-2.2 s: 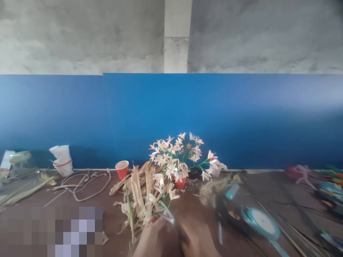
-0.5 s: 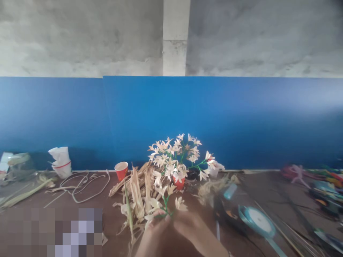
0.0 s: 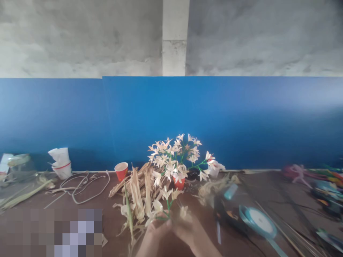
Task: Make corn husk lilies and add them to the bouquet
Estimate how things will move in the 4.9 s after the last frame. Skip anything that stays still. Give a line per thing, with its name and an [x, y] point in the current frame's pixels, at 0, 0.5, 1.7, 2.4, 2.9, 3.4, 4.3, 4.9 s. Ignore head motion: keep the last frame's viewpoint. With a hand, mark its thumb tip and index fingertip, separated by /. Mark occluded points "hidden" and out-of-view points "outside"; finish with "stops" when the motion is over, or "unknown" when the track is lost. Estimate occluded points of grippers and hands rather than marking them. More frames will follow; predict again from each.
sprig of corn husk lilies: [168, 204] [181, 199] [218, 116] [181, 135] [181, 136] [180, 139] [177, 145] hidden
left hand: [171, 221]/[172, 218] [186, 224]/[184, 223] [164, 182]/[161, 175] [159, 181]/[156, 174] [160, 181]/[157, 176] [160, 183]/[158, 176] [156, 180]/[153, 175] [135, 174]/[135, 172]
right hand: [170, 225]/[169, 228] [179, 213]/[177, 215] [207, 124]/[207, 125] [178, 141]/[177, 142] [180, 141]/[179, 143] unknown

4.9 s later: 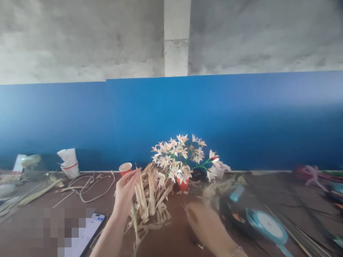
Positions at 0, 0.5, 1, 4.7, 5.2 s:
black-handled scissors: [192, 220] [195, 215] [189, 212] hidden [152, 214]
narrow green husk strip: [134, 219] [132, 224] [127, 180] [191, 214] [191, 214]
left hand: [138, 175]/[138, 173] [130, 204]/[130, 197] [136, 192]/[136, 185] unknown
right hand: [194, 212]/[186, 211] [203, 223]/[194, 212] [199, 222]/[189, 208] unknown

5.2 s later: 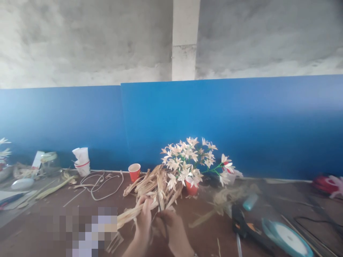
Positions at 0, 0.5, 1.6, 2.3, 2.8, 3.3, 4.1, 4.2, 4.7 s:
black-handled scissors: [162, 216] [157, 211] [158, 202] [168, 209] [166, 208] [165, 203] [188, 214] [192, 214] [184, 230]
wide pale corn husk: hidden [123, 208] [120, 198] [148, 198] [150, 195] [149, 189] [174, 208] [177, 207] [179, 205]
right hand: [154, 221]/[155, 222] [147, 212]/[151, 221] [149, 201]/[151, 206] [161, 210]/[162, 207] [164, 212]/[161, 206] [165, 212]/[161, 201] [182, 210]/[182, 212] [187, 215]/[186, 213] [200, 236]/[188, 227]

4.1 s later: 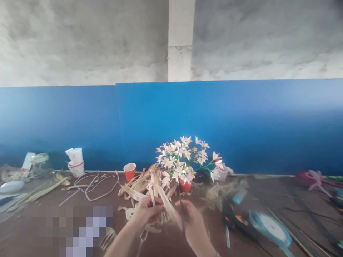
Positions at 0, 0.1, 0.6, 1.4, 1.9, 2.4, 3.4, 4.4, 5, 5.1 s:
black-handled scissors: [181, 210] [185, 209] [178, 225] [191, 211] [192, 217] [183, 235] [188, 214] [185, 225] [181, 231] [181, 231]
wide pale corn husk: [168, 205] [171, 204] [173, 202] [170, 210] [168, 219] [156, 213] [171, 211] [162, 206] stops
left hand: [164, 205]/[163, 204] [158, 198]/[157, 196] [181, 209]/[179, 223] [183, 219]/[179, 218] [187, 223]/[187, 225] [171, 211]/[170, 214] [186, 224]/[183, 220] [168, 207]/[166, 213] stops
right hand: [175, 206]/[175, 208] [181, 210]/[180, 209] [193, 230]/[181, 222] [185, 220]/[184, 214] [191, 211]/[186, 214] [178, 240]/[175, 238] [183, 221]/[183, 217] [177, 230]/[177, 230] [175, 236]/[172, 242] [176, 236]/[172, 241]

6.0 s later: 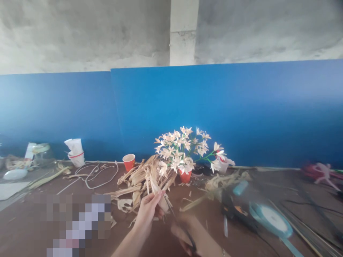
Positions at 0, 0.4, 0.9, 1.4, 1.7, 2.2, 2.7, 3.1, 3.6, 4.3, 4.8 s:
black-handled scissors: [177, 221] [177, 222] [178, 225] [177, 225] [176, 228] [178, 229] [178, 228] [178, 227] [180, 225] [179, 221] [179, 221]
right hand: [173, 227]/[172, 232] [172, 229]/[173, 234] [173, 235]/[175, 239] [172, 237]/[175, 237] [171, 240]/[175, 240] [173, 238]/[174, 238] [173, 237]/[176, 241] [174, 235]/[177, 239] [173, 233]/[175, 236] [172, 230]/[175, 234] [172, 227]/[176, 232]

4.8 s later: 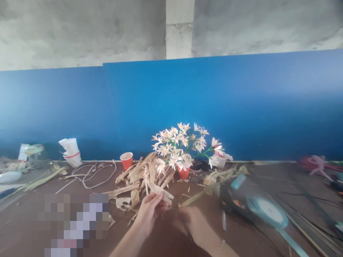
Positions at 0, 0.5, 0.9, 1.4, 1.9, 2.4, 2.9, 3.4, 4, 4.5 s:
black-handled scissors: [178, 217] [182, 205] [185, 201] [185, 201] [180, 213] [178, 213] [179, 215] [179, 216] [179, 215] [186, 201]
wide pale corn husk: [159, 191] [159, 192] [168, 199] [168, 199] [161, 194] [162, 195] [163, 196] [165, 200] stops
left hand: [165, 193]/[165, 196] [163, 193]/[161, 194] [175, 204]/[174, 207] [174, 204]/[175, 208] [165, 195]/[163, 198] [167, 197]/[166, 200] [167, 202]/[166, 196] [169, 205]/[165, 197] [169, 205]/[166, 194] [170, 200]/[167, 202]
right hand: [171, 223]/[175, 228] [176, 215]/[177, 211] [178, 205]/[180, 204] [176, 209]/[179, 205] [175, 225]/[175, 221] [175, 224]/[174, 226] [174, 225]/[175, 227] [174, 228]/[175, 230] [174, 226]/[175, 228] [179, 213]/[180, 203]

